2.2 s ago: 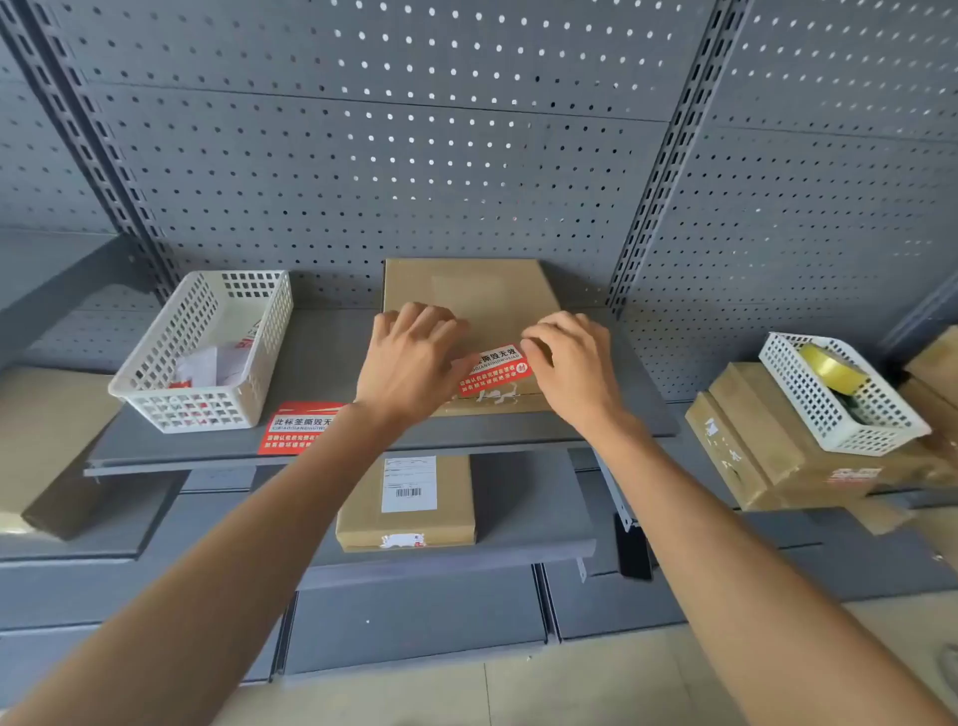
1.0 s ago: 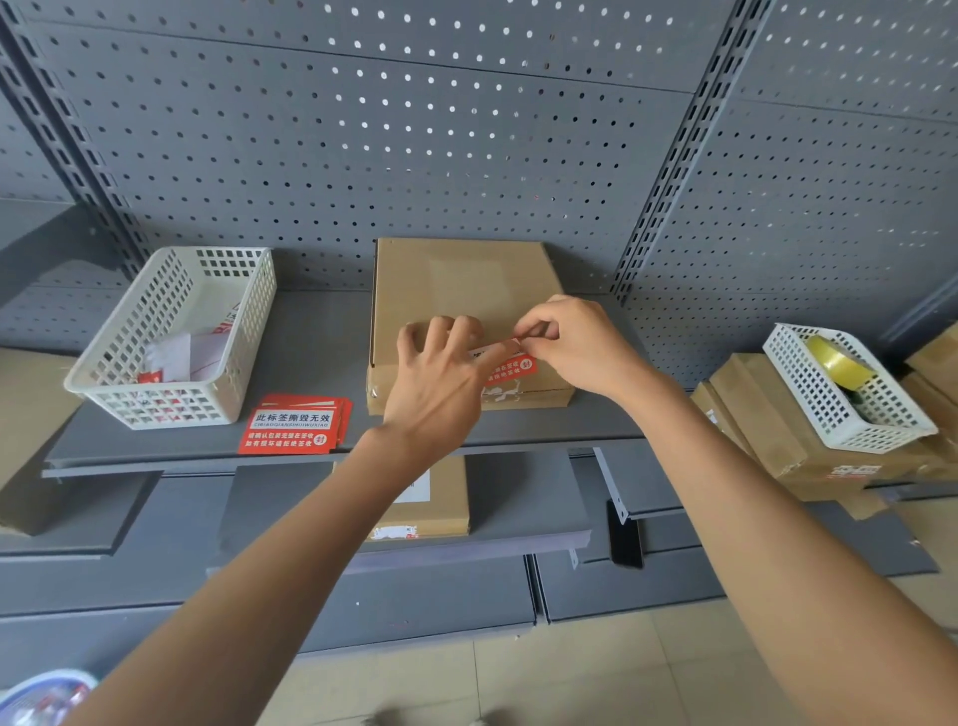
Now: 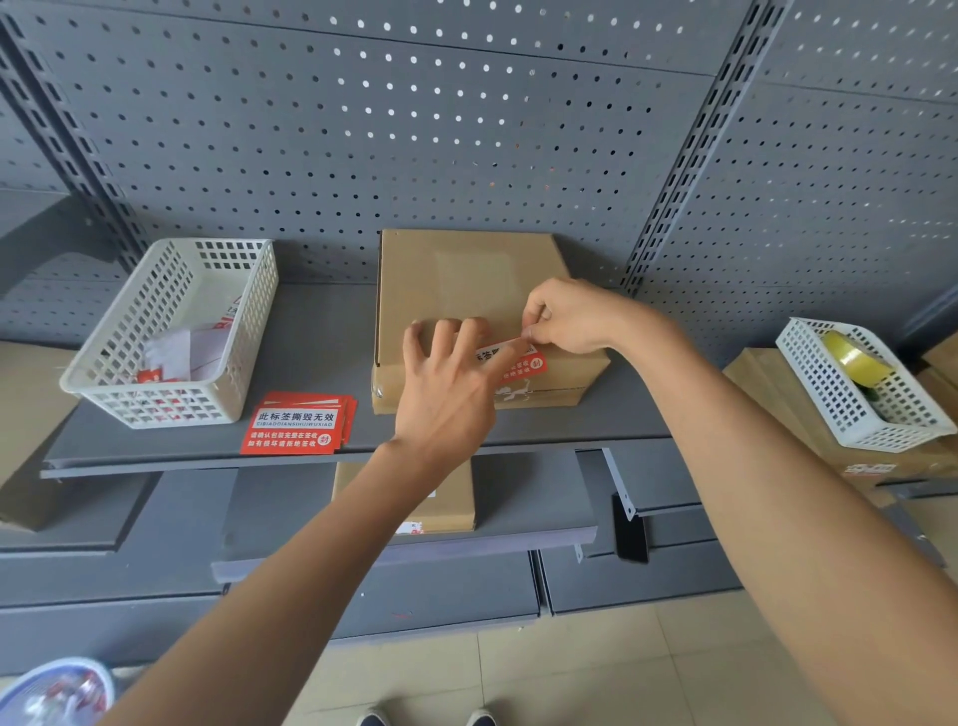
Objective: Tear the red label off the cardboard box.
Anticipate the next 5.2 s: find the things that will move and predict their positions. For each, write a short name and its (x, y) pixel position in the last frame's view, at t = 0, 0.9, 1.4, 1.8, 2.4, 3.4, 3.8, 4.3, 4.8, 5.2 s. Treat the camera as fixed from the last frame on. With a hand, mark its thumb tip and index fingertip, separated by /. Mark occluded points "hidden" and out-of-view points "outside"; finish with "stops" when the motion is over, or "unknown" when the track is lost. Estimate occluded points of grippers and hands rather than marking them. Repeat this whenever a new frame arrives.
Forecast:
left hand: (467, 383)/(511, 339) (473, 377)/(513, 338) (485, 369)/(502, 344) (513, 328)/(518, 328) (508, 321)/(516, 331) (500, 335)/(504, 339) (497, 331)/(498, 340) (497, 340)/(493, 341) (471, 361)/(465, 347) (468, 351)/(470, 354)
right hand: (522, 332)/(524, 340) (531, 336)/(525, 343) (524, 329)/(524, 336) (523, 324)/(521, 332) (522, 332)/(522, 334) (525, 335)/(526, 340) (515, 335)/(517, 325) (503, 333)/(506, 337) stops

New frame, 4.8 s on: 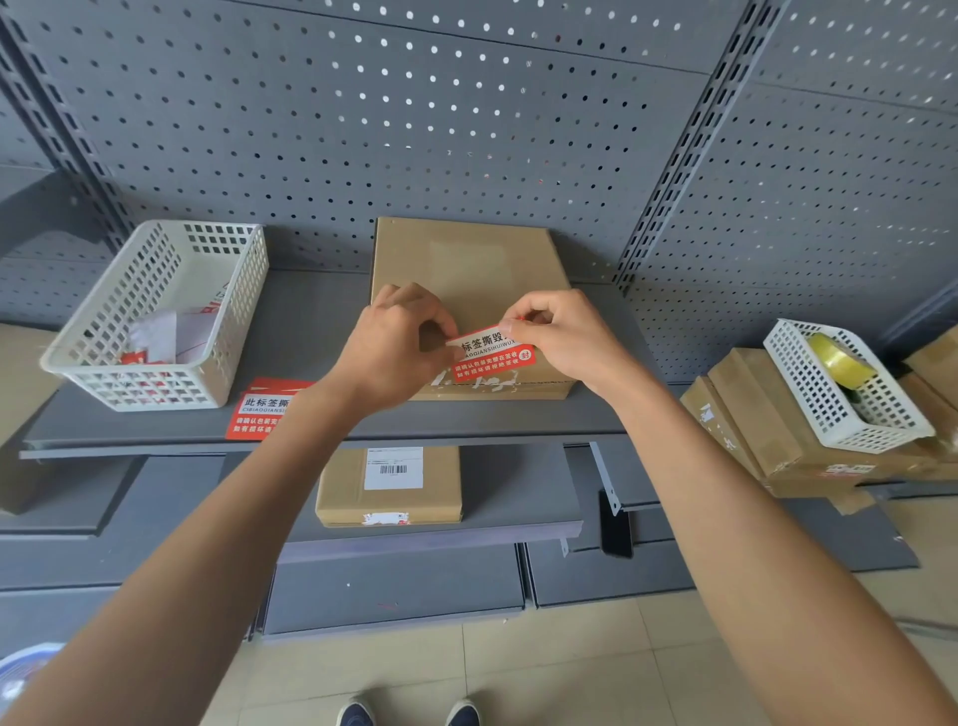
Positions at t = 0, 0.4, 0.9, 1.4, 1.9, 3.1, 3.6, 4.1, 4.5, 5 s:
left hand: (460, 351)/(454, 338) (458, 342)/(459, 345) (456, 339)/(456, 342) (460, 349)/(452, 342) (461, 346)/(456, 340) (468, 353)/(451, 350) (467, 354)/(452, 351) (468, 349)/(453, 332) (520, 348)/(504, 337) (510, 346)/(501, 342)
right hand: (495, 324)/(496, 329) (496, 323)/(497, 329) (470, 336)/(472, 333) (471, 336)/(469, 342) (461, 352)/(466, 340) (464, 347)/(464, 348) (476, 349)/(468, 318) (513, 342)/(509, 341) (508, 345)/(509, 344) (527, 357)/(529, 357)

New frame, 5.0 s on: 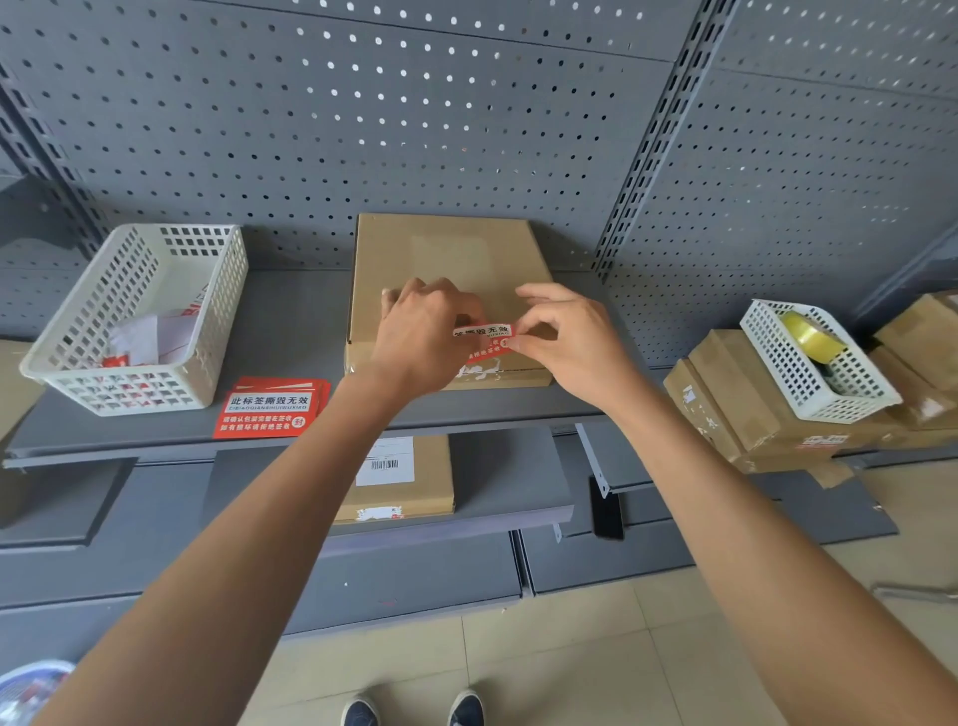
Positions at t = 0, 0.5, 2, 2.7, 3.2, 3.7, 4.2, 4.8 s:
left hand: (492, 333)/(483, 330) (488, 331)/(482, 324) (485, 333)/(478, 327) (468, 330)/(464, 326) (464, 333)/(466, 332) (444, 341)/(441, 338) stops
right hand: (509, 343)/(511, 344) (510, 346)/(512, 349) (504, 353)/(512, 355) (507, 349)/(511, 350) (481, 338)/(480, 341) (483, 341)/(483, 342) (486, 339)/(484, 341) (483, 337)/(478, 332)

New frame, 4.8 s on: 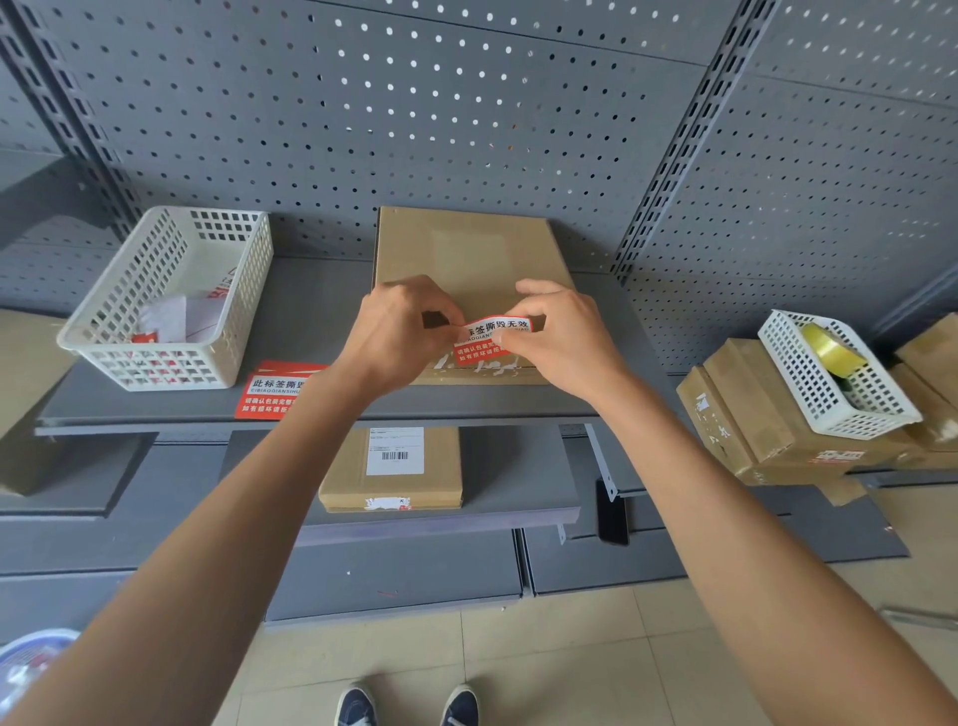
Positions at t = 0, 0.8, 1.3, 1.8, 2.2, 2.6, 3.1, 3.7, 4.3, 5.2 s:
red and white label: (488, 340) (490, 341) (485, 342) (469, 346) (466, 352) (469, 356) (473, 351) (490, 340) (488, 317) (499, 279)
left hand: (466, 330)/(462, 332) (465, 333)/(460, 334) (465, 334)/(461, 334) (456, 336)/(458, 335) (441, 351)/(443, 345) (447, 354)/(447, 354) (459, 357)/(452, 340) (450, 338)/(458, 335) (447, 314)/(445, 324) (455, 284)/(433, 254)
right hand: (503, 332)/(498, 326) (511, 332)/(502, 329) (502, 332)/(503, 299) (470, 344)/(475, 345) (471, 348)/(471, 350) (470, 356)/(475, 359) (469, 355)/(476, 359) (497, 354)/(478, 330) (525, 326)/(522, 330) (545, 290)/(547, 273)

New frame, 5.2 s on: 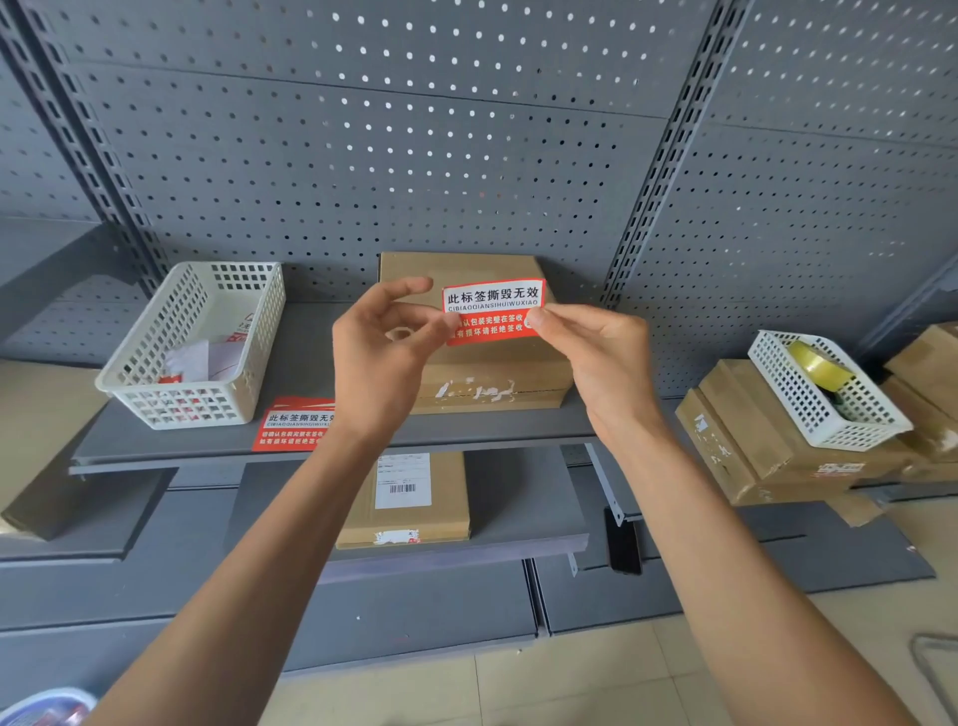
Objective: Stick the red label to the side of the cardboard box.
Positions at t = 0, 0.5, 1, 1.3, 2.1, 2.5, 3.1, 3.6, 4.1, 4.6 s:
red and white label: (493, 310) (484, 365) (491, 381) (490, 367) (506, 255) (499, 233) (495, 248) stops
flat brown cardboard box: (467, 326) (467, 326) (467, 326) (471, 322) (483, 268) (482, 258) stops
left hand: (453, 316)/(433, 290) (449, 353)/(448, 359) (462, 376)/(461, 374) (459, 361)/(459, 363) (464, 240)/(470, 249) (460, 213)/(464, 226) (457, 230)/(464, 244) (461, 233)/(460, 249) stops
right hand: (534, 318)/(535, 303) (515, 366)/(515, 356) (515, 384)/(512, 378) (518, 371)/(516, 368) (544, 255)/(538, 270) (535, 238)/(532, 253) (527, 250)/(525, 261) (525, 250)/(525, 262) (524, 247)/(528, 266) (521, 252)/(529, 270)

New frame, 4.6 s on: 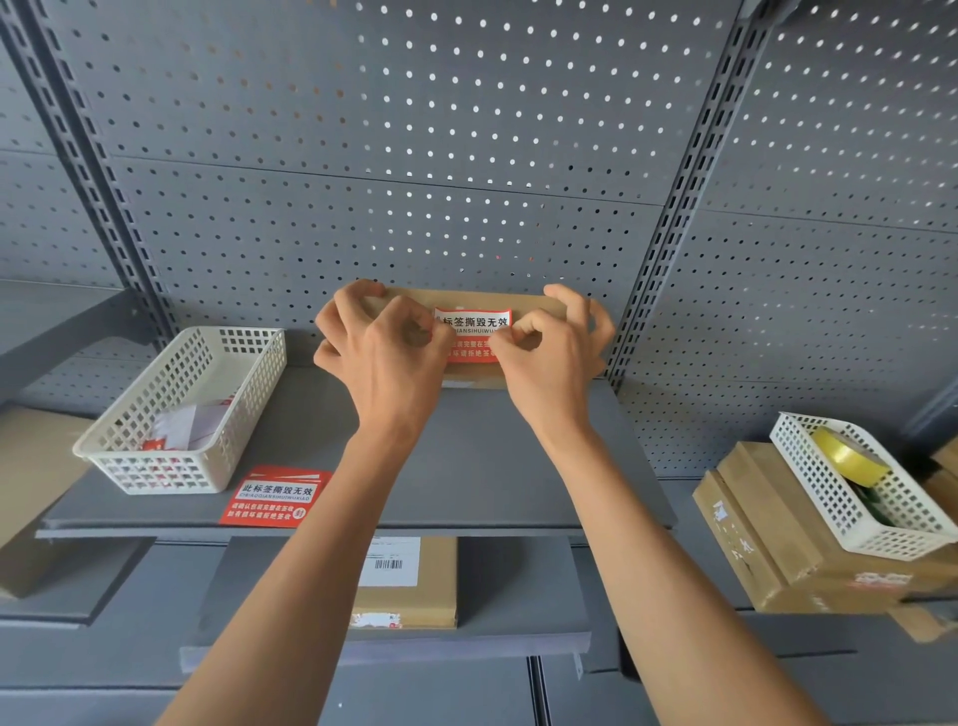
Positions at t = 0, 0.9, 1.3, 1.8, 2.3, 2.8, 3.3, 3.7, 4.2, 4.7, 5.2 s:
left hand: (439, 322)/(433, 335) (434, 323)/(426, 329) (461, 299)/(422, 326) (459, 305)/(421, 325) (443, 300)/(423, 323) (425, 299)/(413, 309) (466, 306)/(417, 310) (459, 318)/(414, 307) (431, 317)/(416, 309) (459, 325)/(418, 307) (436, 333)/(419, 305)
right hand: (501, 334)/(508, 352) (508, 320)/(528, 308) (461, 306)/(526, 293) (471, 304)/(527, 295) (489, 302)/(527, 294) (515, 302)/(526, 294) (482, 307)/(522, 297) (499, 309)/(525, 298) (523, 317)/(527, 300) (479, 324)/(524, 295) (508, 328)/(528, 295)

